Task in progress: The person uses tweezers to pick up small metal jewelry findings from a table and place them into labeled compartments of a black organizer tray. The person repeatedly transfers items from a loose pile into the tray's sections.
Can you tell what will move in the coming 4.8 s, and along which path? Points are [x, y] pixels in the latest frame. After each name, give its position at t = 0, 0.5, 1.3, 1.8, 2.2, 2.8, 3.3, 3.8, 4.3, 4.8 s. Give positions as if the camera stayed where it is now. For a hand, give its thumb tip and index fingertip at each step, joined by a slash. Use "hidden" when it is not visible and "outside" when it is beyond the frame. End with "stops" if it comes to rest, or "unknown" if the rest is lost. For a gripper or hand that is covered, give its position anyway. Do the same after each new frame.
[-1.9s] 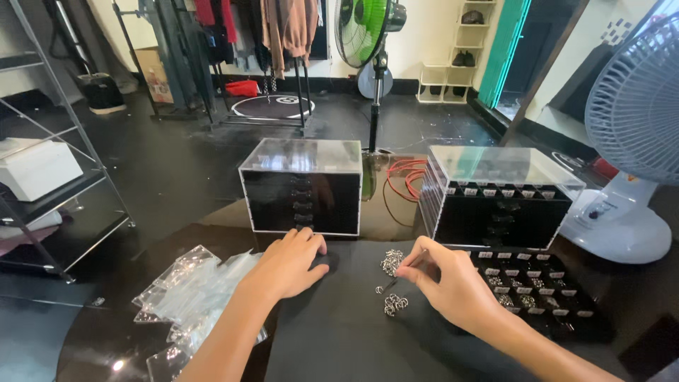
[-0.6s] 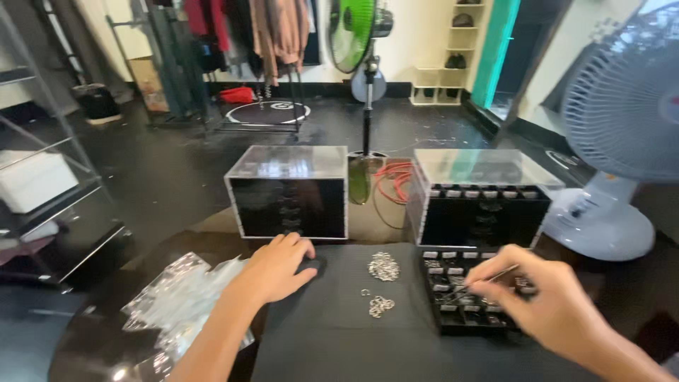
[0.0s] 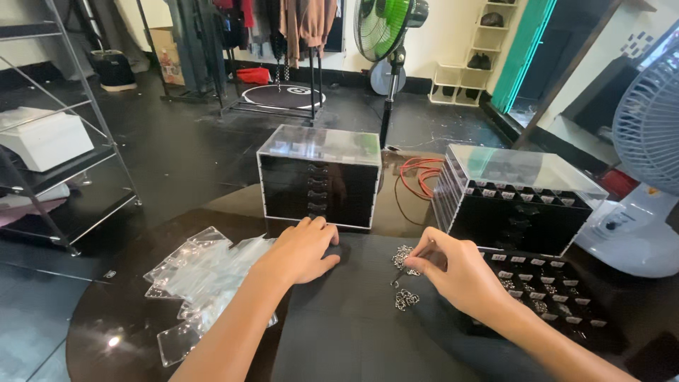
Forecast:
metal tweezers: [408, 265] [507, 254] [524, 287] [425, 269] [420, 273] [494, 270] [583, 278] [471, 274] [428, 269] [422, 271]
small silver horseshoe ring: [395, 283] [465, 270] hidden hidden hidden hidden hidden hidden hidden hidden
right hand: [407, 263]/[419, 267] [501, 254]/[506, 254] [517, 287]/[522, 287] [418, 269]/[429, 273] [420, 271]/[430, 277] [493, 268]/[497, 270] [578, 278]/[581, 277] [461, 280]/[468, 281] [420, 271]/[432, 277] [422, 269]/[433, 275]

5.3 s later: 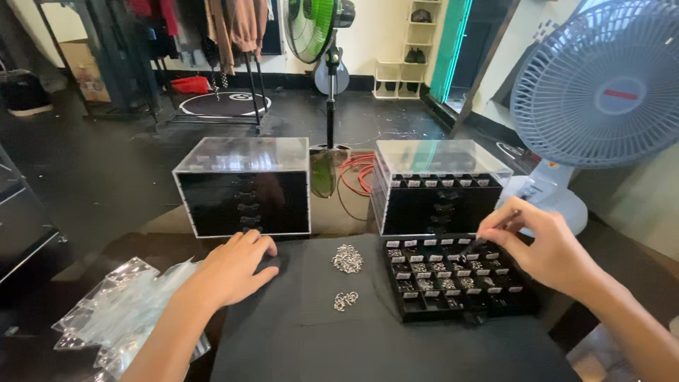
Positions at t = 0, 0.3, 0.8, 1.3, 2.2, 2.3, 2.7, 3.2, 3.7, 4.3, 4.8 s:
metal tweezers: [483, 236] [492, 249] [407, 278] [354, 276] [353, 273] [353, 274] [352, 272] [350, 275] [350, 273] [387, 245] [504, 246]
right hand: [487, 233]/[488, 234] [488, 253]/[490, 254] [402, 286]/[403, 280] [353, 275]/[357, 277] [349, 273]/[356, 275] [348, 273]/[357, 275] [352, 271]/[356, 273] [349, 271]/[357, 273] [348, 272]/[356, 274] [380, 248]/[384, 248] [501, 246]/[502, 246]

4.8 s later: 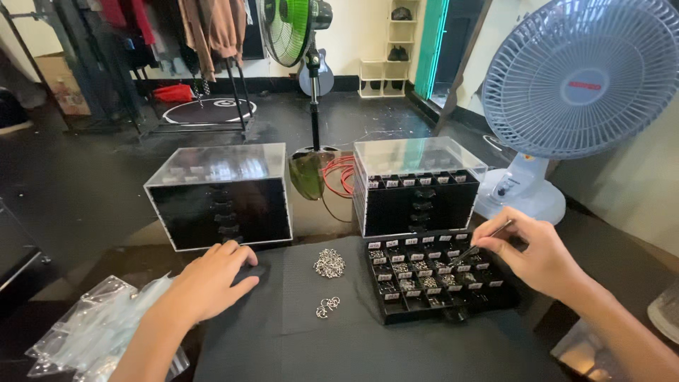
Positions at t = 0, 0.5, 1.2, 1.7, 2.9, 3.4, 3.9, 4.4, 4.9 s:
metal tweezers: [483, 241] [419, 270] [338, 285] [347, 263] [336, 277] [328, 287] [376, 262] [471, 244] [342, 282]
right hand: [480, 240]/[480, 241] [417, 271]/[417, 268] [334, 284]/[342, 285] [348, 253]/[354, 255] [334, 274]/[345, 276] [327, 281]/[336, 284] [377, 259]/[379, 261] [465, 247]/[468, 246] [338, 284]/[345, 286]

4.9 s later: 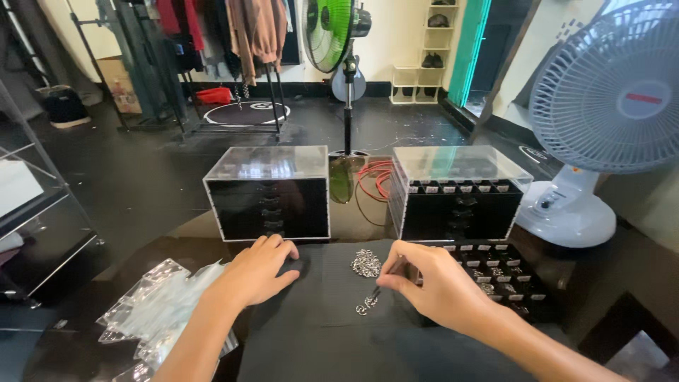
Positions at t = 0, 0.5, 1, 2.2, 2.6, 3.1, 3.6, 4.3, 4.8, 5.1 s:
metal tweezers: [385, 279] [375, 283] [392, 280] [380, 286] [375, 289] [382, 282] [504, 255] [481, 268] [484, 260] [480, 268]
left hand: [295, 273]/[292, 261] [294, 272]/[291, 260] [296, 274]/[292, 262] [294, 273]/[290, 262] [294, 274]/[291, 261] [294, 273]/[291, 262] [292, 274]/[290, 264] [365, 276]/[369, 291] [382, 333]/[387, 360] [320, 249]/[322, 255]
right hand: [381, 280]/[388, 283] [370, 284]/[380, 286] [387, 281]/[390, 282] [374, 285]/[383, 286] [373, 288]/[379, 290] [381, 276]/[387, 280] [504, 254]/[506, 257] [474, 275]/[476, 272] [475, 260]/[476, 258] [475, 274]/[477, 270]

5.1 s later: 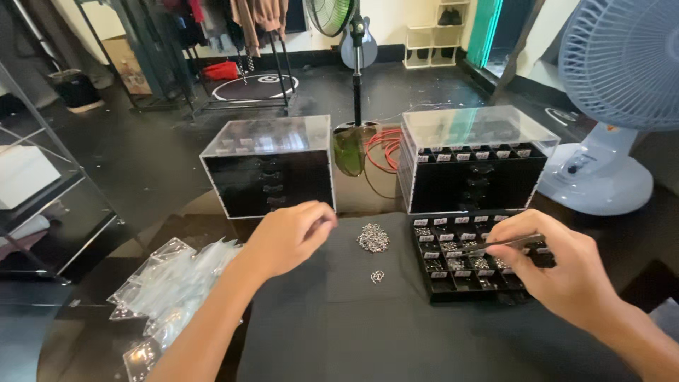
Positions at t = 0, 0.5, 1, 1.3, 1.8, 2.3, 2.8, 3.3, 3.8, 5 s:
metal tweezers: [499, 243] [400, 246] [392, 253] [455, 229] [532, 224] [397, 264] [404, 254] [526, 216] [449, 246] [395, 262]
left hand: [326, 226]/[329, 232] [324, 246]/[315, 250] [323, 247]/[315, 251] [324, 249]/[316, 250] [322, 250]/[315, 252] [322, 249]/[314, 251] [320, 248]/[313, 252] [320, 249]/[313, 252] [323, 249]/[317, 250] [318, 252]/[317, 251]
right hand: [493, 250]/[496, 245] [398, 248]/[409, 250] [395, 249]/[404, 252] [457, 233]/[462, 232] [525, 228]/[535, 230] [395, 263]/[400, 266] [406, 250]/[417, 252] [520, 211]/[532, 213] [445, 250]/[446, 249] [402, 240]/[409, 242]

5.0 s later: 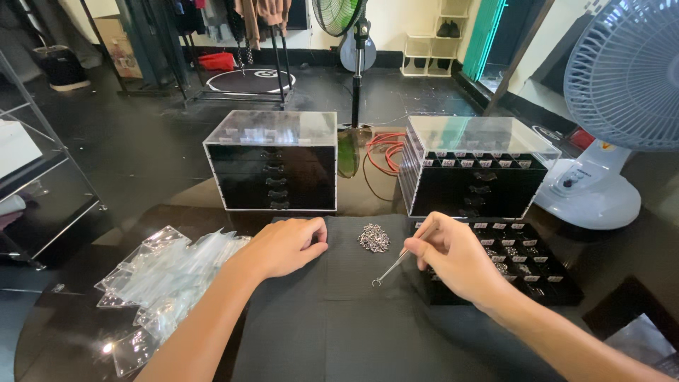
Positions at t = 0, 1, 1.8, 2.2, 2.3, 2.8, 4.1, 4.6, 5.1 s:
metal tweezers: [398, 262] [484, 244] [396, 262] [461, 233] [501, 224] [565, 219] [558, 231] [550, 234] [550, 235]
small silver horseshoe ring: [377, 282] [377, 282] [377, 284] [424, 255] [461, 244] hidden hidden hidden hidden
left hand: [320, 248]/[318, 248] [323, 246]/[316, 248] [322, 245]/[315, 247] [322, 246]/[317, 245] [321, 245]/[316, 247] [315, 248]/[306, 253] stops
right hand: [406, 240]/[412, 244] [478, 242]/[483, 242] [396, 260]/[407, 262] [457, 227]/[466, 223] [498, 220]/[504, 220] [565, 216]/[571, 220] [554, 227]/[558, 231] [548, 231]/[552, 234] [544, 236]/[546, 237]

